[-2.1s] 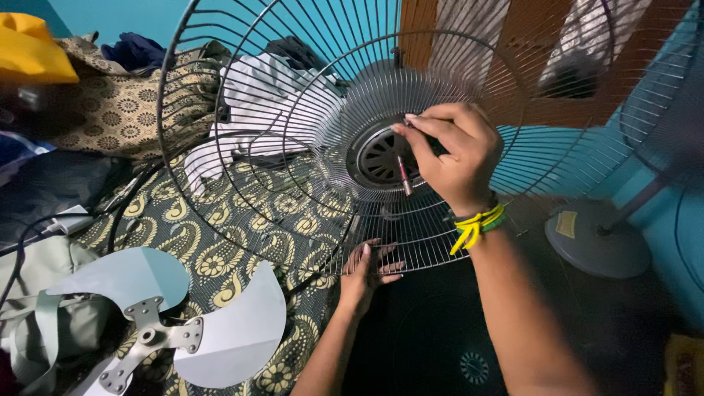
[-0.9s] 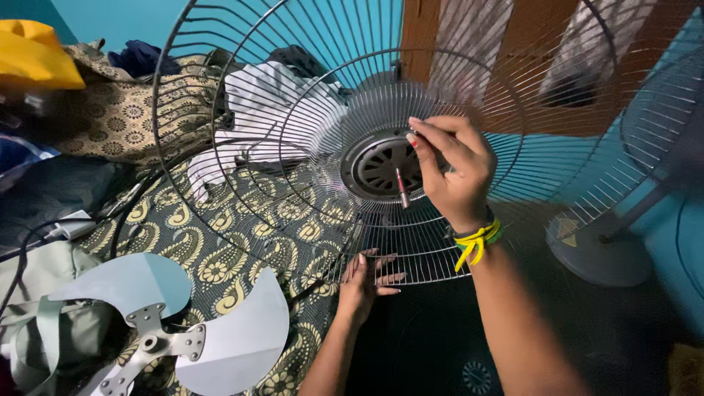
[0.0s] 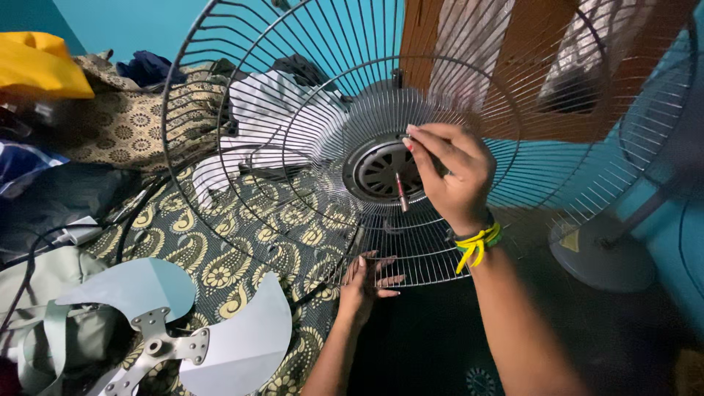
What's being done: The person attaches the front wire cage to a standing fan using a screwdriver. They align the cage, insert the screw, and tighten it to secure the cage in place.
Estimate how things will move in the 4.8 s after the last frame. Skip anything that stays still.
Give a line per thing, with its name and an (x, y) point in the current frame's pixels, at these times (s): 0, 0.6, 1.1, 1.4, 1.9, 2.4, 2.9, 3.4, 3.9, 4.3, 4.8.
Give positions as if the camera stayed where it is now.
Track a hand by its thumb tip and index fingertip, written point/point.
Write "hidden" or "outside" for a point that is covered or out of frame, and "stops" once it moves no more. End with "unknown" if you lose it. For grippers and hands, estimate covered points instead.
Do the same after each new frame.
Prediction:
right hand: (409, 142)/(411, 130) (401, 145)/(405, 141) (400, 146)/(407, 144) (404, 148)/(404, 142) (392, 146)/(408, 143) (368, 148)/(422, 159) (391, 144)/(427, 158) (390, 145)/(426, 152) (385, 159)/(432, 156) (385, 151)/(434, 160) (392, 162)/(444, 161)

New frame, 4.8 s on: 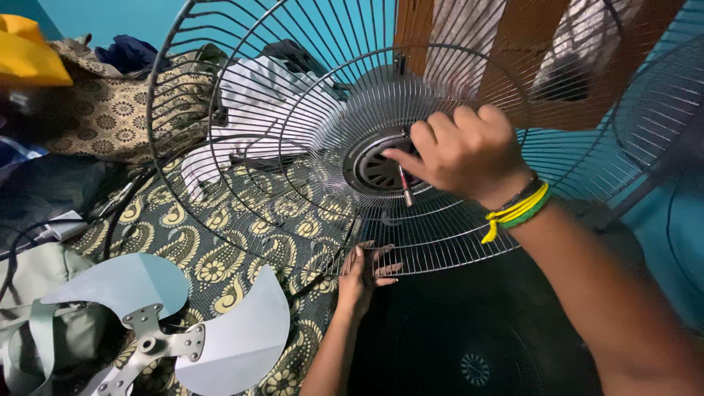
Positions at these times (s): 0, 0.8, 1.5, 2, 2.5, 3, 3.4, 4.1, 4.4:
right hand: (395, 151)/(448, 149) (414, 134)/(424, 128) (405, 138)/(440, 147) (405, 143)/(413, 124) (399, 148)/(439, 148) (411, 138)/(422, 131) (409, 139)/(440, 149) (412, 150)/(439, 146) (414, 136)/(427, 140)

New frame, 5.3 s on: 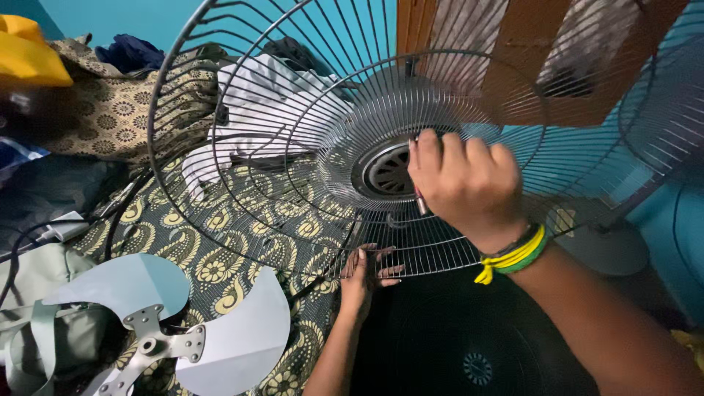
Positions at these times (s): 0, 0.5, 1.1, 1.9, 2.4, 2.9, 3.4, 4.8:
left hand: (358, 249)/(374, 244) (359, 249)/(373, 244) (359, 251)/(373, 245) (360, 250)/(373, 246) (358, 251)/(372, 246) (358, 252)/(372, 247) (357, 259)/(363, 247) (195, 248)/(189, 242)
right hand: (417, 143)/(438, 138) (403, 138)/(448, 154) (415, 140)/(433, 141) (418, 138)/(433, 139) (411, 143)/(433, 147) (417, 145)/(435, 151) (492, 201)/(499, 173) (458, 337)/(453, 327)

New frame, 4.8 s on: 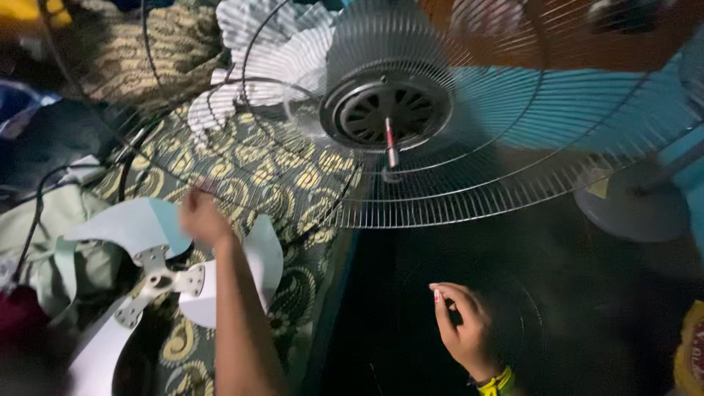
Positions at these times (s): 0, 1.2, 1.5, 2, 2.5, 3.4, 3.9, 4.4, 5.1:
small metal screw: (433, 288) (499, 230) (486, 186) (490, 177) (502, 167) (524, 133) (446, 122) (440, 105) (450, 101)
left hand: (201, 195)/(197, 189) (382, 248)/(370, 254) (356, 228)/(358, 226) (346, 212)/(348, 200) (352, 202)/(354, 195) (357, 202)/(359, 197) (358, 201)/(358, 201) (355, 200)/(353, 190) (364, 206)/(358, 194)
right hand: (437, 297)/(435, 287) (502, 236)/(502, 224) (487, 187)/(492, 182) (492, 179)/(497, 174) (504, 167)/(508, 163) (525, 135)/(529, 132) (446, 110)/(456, 108) (444, 101)/(453, 103) (456, 97)/(463, 96)

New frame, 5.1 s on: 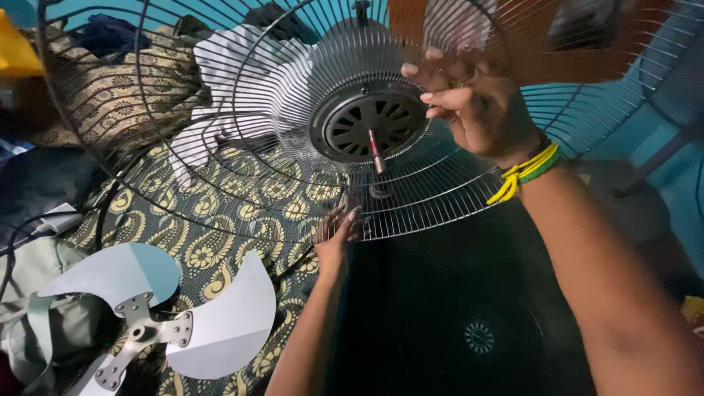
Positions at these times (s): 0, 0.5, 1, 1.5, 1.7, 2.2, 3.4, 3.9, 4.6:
small metal screw: (425, 103) (428, 101) (423, 89) (425, 88) (425, 90) (417, 94) (434, 88) (436, 121) (431, 120)
left hand: (351, 218)/(344, 207) (348, 212)/(346, 210) (356, 212)/(357, 208) (354, 210)/(353, 208) (354, 217)/(347, 212) (360, 220)/(360, 214) (372, 204)/(382, 195) (372, 205)/(382, 197) (374, 208)/(384, 202)
right hand: (429, 99)/(436, 96) (431, 101)/(440, 98) (427, 96)/(438, 85) (430, 92)/(438, 84) (428, 92)/(436, 87) (423, 96)/(432, 92) (442, 81)/(445, 76) (446, 124)/(444, 113) (432, 127)/(438, 118)

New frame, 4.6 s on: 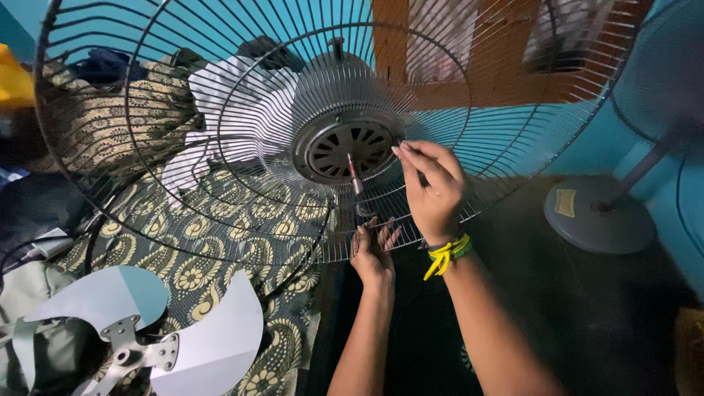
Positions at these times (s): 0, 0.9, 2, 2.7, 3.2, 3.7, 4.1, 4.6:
right hand: (399, 152)/(403, 144) (390, 137)/(404, 160) (389, 152)/(412, 146) (382, 152)/(417, 155) (383, 147)/(414, 157) (396, 150)/(416, 142) (400, 151)/(412, 149) (402, 154)/(405, 140)

